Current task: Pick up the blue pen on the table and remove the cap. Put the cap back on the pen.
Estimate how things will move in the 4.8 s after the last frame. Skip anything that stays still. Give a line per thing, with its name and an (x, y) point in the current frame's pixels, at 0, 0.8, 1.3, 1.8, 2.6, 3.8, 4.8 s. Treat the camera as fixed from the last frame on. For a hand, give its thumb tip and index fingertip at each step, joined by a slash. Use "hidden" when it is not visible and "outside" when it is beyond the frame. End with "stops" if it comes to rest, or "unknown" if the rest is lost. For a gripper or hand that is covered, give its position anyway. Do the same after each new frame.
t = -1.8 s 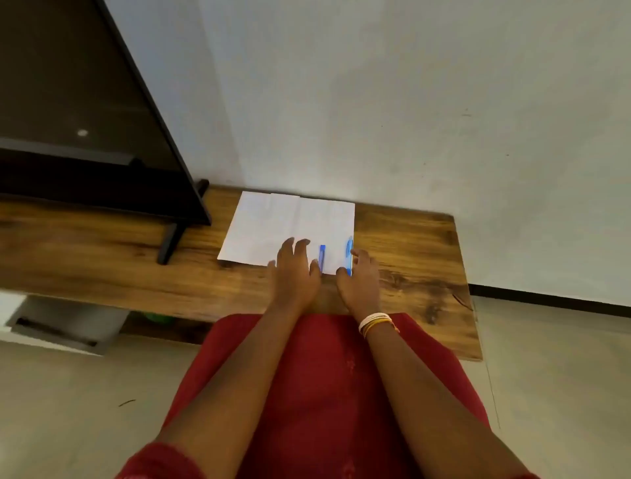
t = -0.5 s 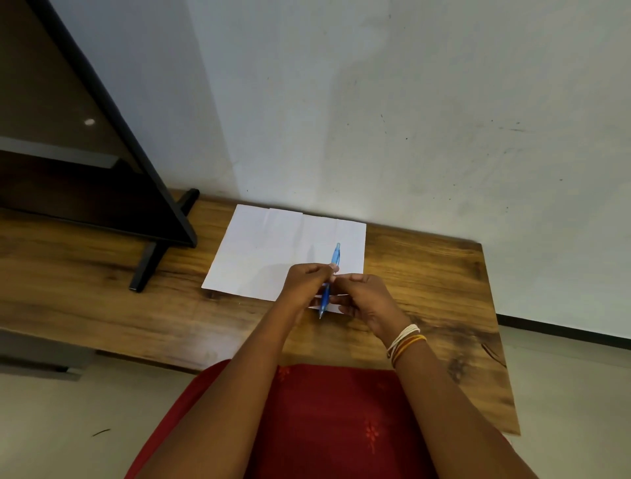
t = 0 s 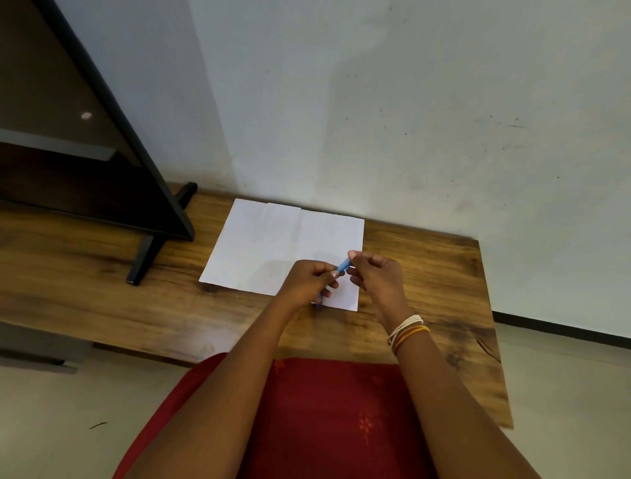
blue mechanical pencil (pen): (333, 278) (334, 287) (346, 294) (356, 305) (357, 327) stops
translucent pencil lead case: hidden hidden hidden (322, 289) (330, 278) (339, 303) (339, 291)
small clear pencil cap: (351, 257) (381, 284) hidden hidden (386, 290) stops
small blue lead case lid: hidden hidden hidden (325, 273) (343, 271) (357, 304) (368, 308)
left hand: (335, 268)/(338, 270) (336, 276)/(342, 273) (350, 286)/(350, 278) (324, 275)/(317, 277) (329, 280)/(321, 276) (345, 302)/(349, 303) (334, 292)/(343, 295)
right hand: (351, 254)/(349, 254) (383, 282)/(380, 283) (363, 261)/(361, 275) (352, 280)/(358, 281) (339, 275)/(335, 277) (360, 303)/(357, 307) (370, 301)/(371, 304)

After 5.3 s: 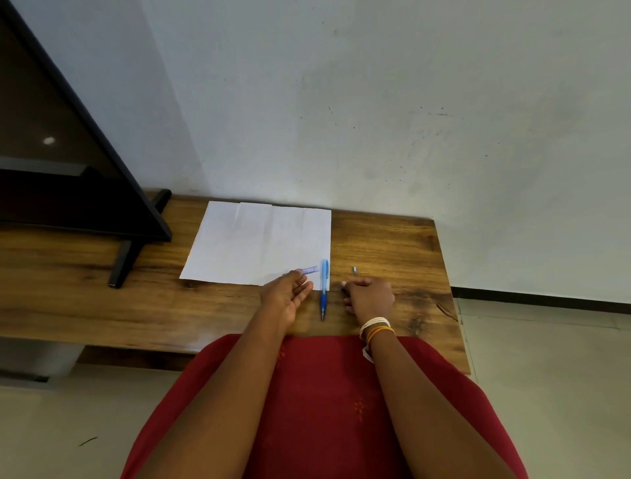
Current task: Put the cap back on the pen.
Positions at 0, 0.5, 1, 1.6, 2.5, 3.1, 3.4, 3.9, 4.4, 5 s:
translucent pencil lead case: (304, 272) (300, 274) (298, 274) (296, 272) (297, 258) (298, 256) (293, 257) stops
left hand: (305, 274)/(303, 275) (299, 275)/(301, 276) (294, 274)/(292, 272) (292, 272)/(287, 267) (293, 256)/(290, 253) (294, 253)/(291, 247) (288, 254)/(283, 250) (288, 257)/(286, 258) (290, 262)/(292, 265) (290, 262)/(292, 265)
right hand: (344, 281)/(345, 285) (316, 270)/(314, 269) (315, 267)/(312, 267) (325, 271)/(323, 269) (311, 264)/(311, 262) (309, 264)/(306, 261) (308, 265)/(306, 263) (311, 259)/(311, 256) (311, 248)/(311, 251) (315, 244)/(315, 249)

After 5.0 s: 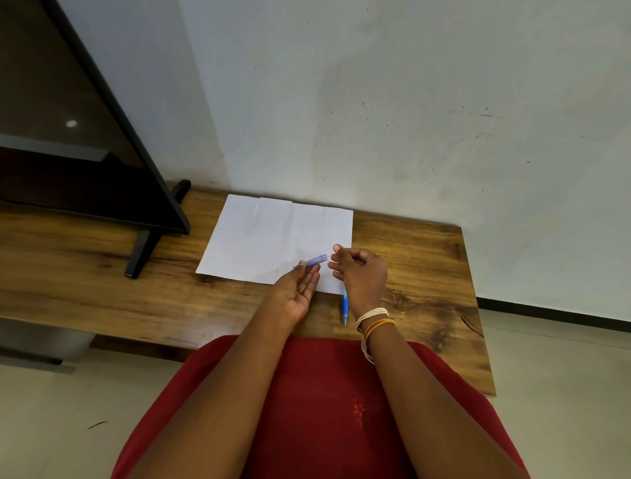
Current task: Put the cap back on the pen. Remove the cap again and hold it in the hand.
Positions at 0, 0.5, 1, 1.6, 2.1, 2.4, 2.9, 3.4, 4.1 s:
translucent pencil lead case: (312, 262) (313, 261) (323, 263) (333, 274) (344, 277) stops
small blue lead case lid: hidden hidden hidden (364, 292) (364, 292) (364, 292) hidden hidden (355, 264)
left hand: (310, 264)/(312, 267) (311, 264)/(313, 267) (321, 268)/(317, 267) (334, 271)/(332, 277) (342, 276)/(339, 277) (344, 277)/(340, 277) (342, 276)/(339, 277) (344, 278)/(344, 277) (339, 278)/(339, 275)
right hand: (338, 246)/(337, 252) (360, 250)/(351, 253) (359, 251)/(350, 254) (394, 260)/(396, 276) (405, 269)/(401, 282) unknown

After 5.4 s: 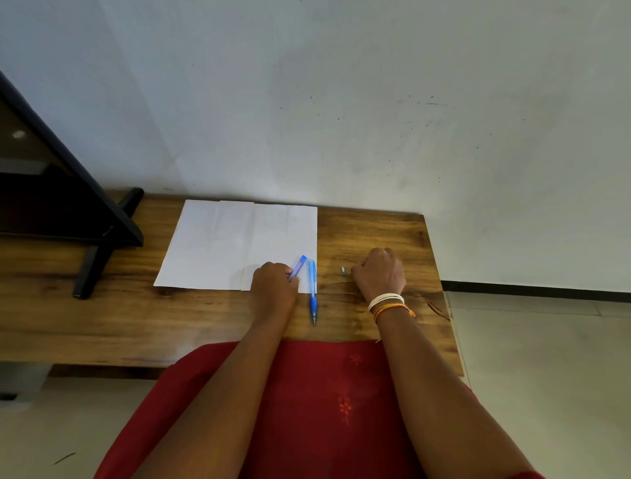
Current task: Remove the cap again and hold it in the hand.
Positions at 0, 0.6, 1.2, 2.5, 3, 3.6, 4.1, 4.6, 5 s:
blue mechanical pencil (pen): (313, 291) (313, 291) (313, 291) (312, 290) (315, 285) (311, 259) (307, 257) stops
left hand: (296, 273)/(287, 270) (299, 272)/(290, 268) (321, 260)/(320, 268) (320, 282)/(306, 285) (319, 284)/(311, 283) (316, 257)/(307, 256) (311, 256)/(304, 254) stops
right hand: (364, 266)/(368, 264) (361, 274)/(370, 267) (322, 273)/(339, 281) (333, 262)/(330, 260) (338, 255)/(338, 253) (338, 222)/(337, 220) (336, 223)/(334, 220) (337, 219)/(335, 218) (328, 222)/(328, 219)

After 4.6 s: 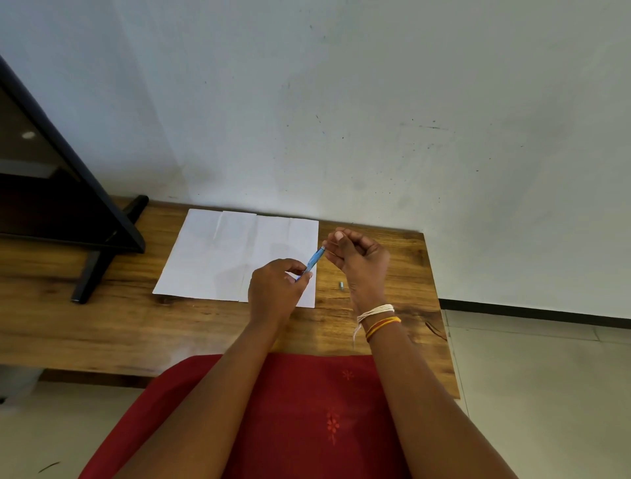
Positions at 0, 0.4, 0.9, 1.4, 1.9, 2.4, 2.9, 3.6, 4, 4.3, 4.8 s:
blue mechanical pencil (pen): (306, 271) (304, 271) (301, 269) (302, 270) (304, 268) (308, 270) (311, 272) (313, 271) (338, 267) (367, 266) (368, 263)
small clear pencil cap: (341, 285) (341, 285) (341, 285) (341, 285) (341, 281) (338, 265) (334, 246) (333, 246) (357, 233) (398, 247) (400, 243)
left hand: (310, 270)/(303, 267) (310, 270)/(301, 266) (307, 268)/(298, 264) (306, 269)/(298, 265) (309, 271)/(304, 264) (313, 274)/(308, 267) (317, 275)/(310, 266) (312, 272)/(311, 263) (314, 263)/(317, 268) (298, 262)/(307, 273) (305, 268)/(318, 283)
right hand: (338, 235)/(336, 234) (329, 238)/(329, 234) (321, 243)/(320, 240) (319, 242)/(322, 240) (341, 277)/(345, 275) (340, 281)/(338, 281) (337, 243)/(338, 238) (335, 246)/(334, 240) (356, 234)/(339, 241) (400, 240)/(386, 260) (400, 240)/(389, 259)

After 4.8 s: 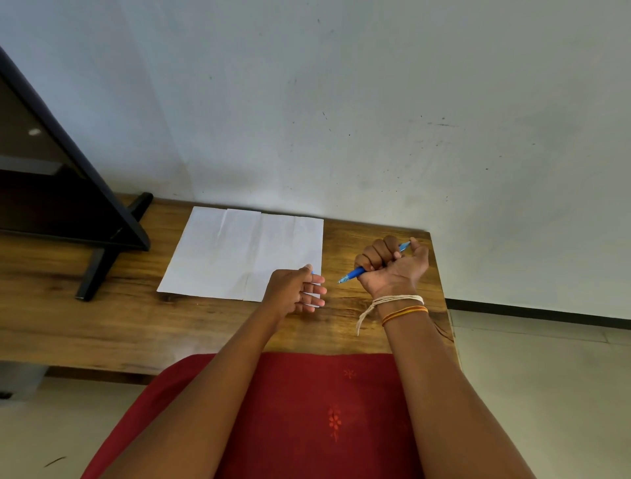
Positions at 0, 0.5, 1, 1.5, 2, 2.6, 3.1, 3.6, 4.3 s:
blue mechanical pencil (pen): (375, 263) (374, 264) (375, 264) (373, 263) (373, 263) (356, 271) (344, 280) (341, 285) (332, 288)
small clear pencil cap: (407, 243) (407, 246) (408, 246) (406, 247) (406, 245) (380, 255) (362, 255) (344, 257) (332, 258)
left hand: (310, 267)/(323, 282) (331, 282)/(339, 289) (332, 283)/(339, 284) (332, 282)/(340, 282) (333, 283)/(340, 283) (326, 286)/(330, 283) (318, 292)/(320, 288) (302, 282)/(292, 280) (307, 282)/(297, 280)
right hand: (407, 240)/(396, 259) (407, 240)/(396, 260) (409, 241)/(397, 260) (408, 241)/(396, 260) (408, 239)/(393, 258) (357, 263)/(354, 256) (341, 269)/(355, 266) (334, 273)/(347, 269) (330, 274)/(334, 277)

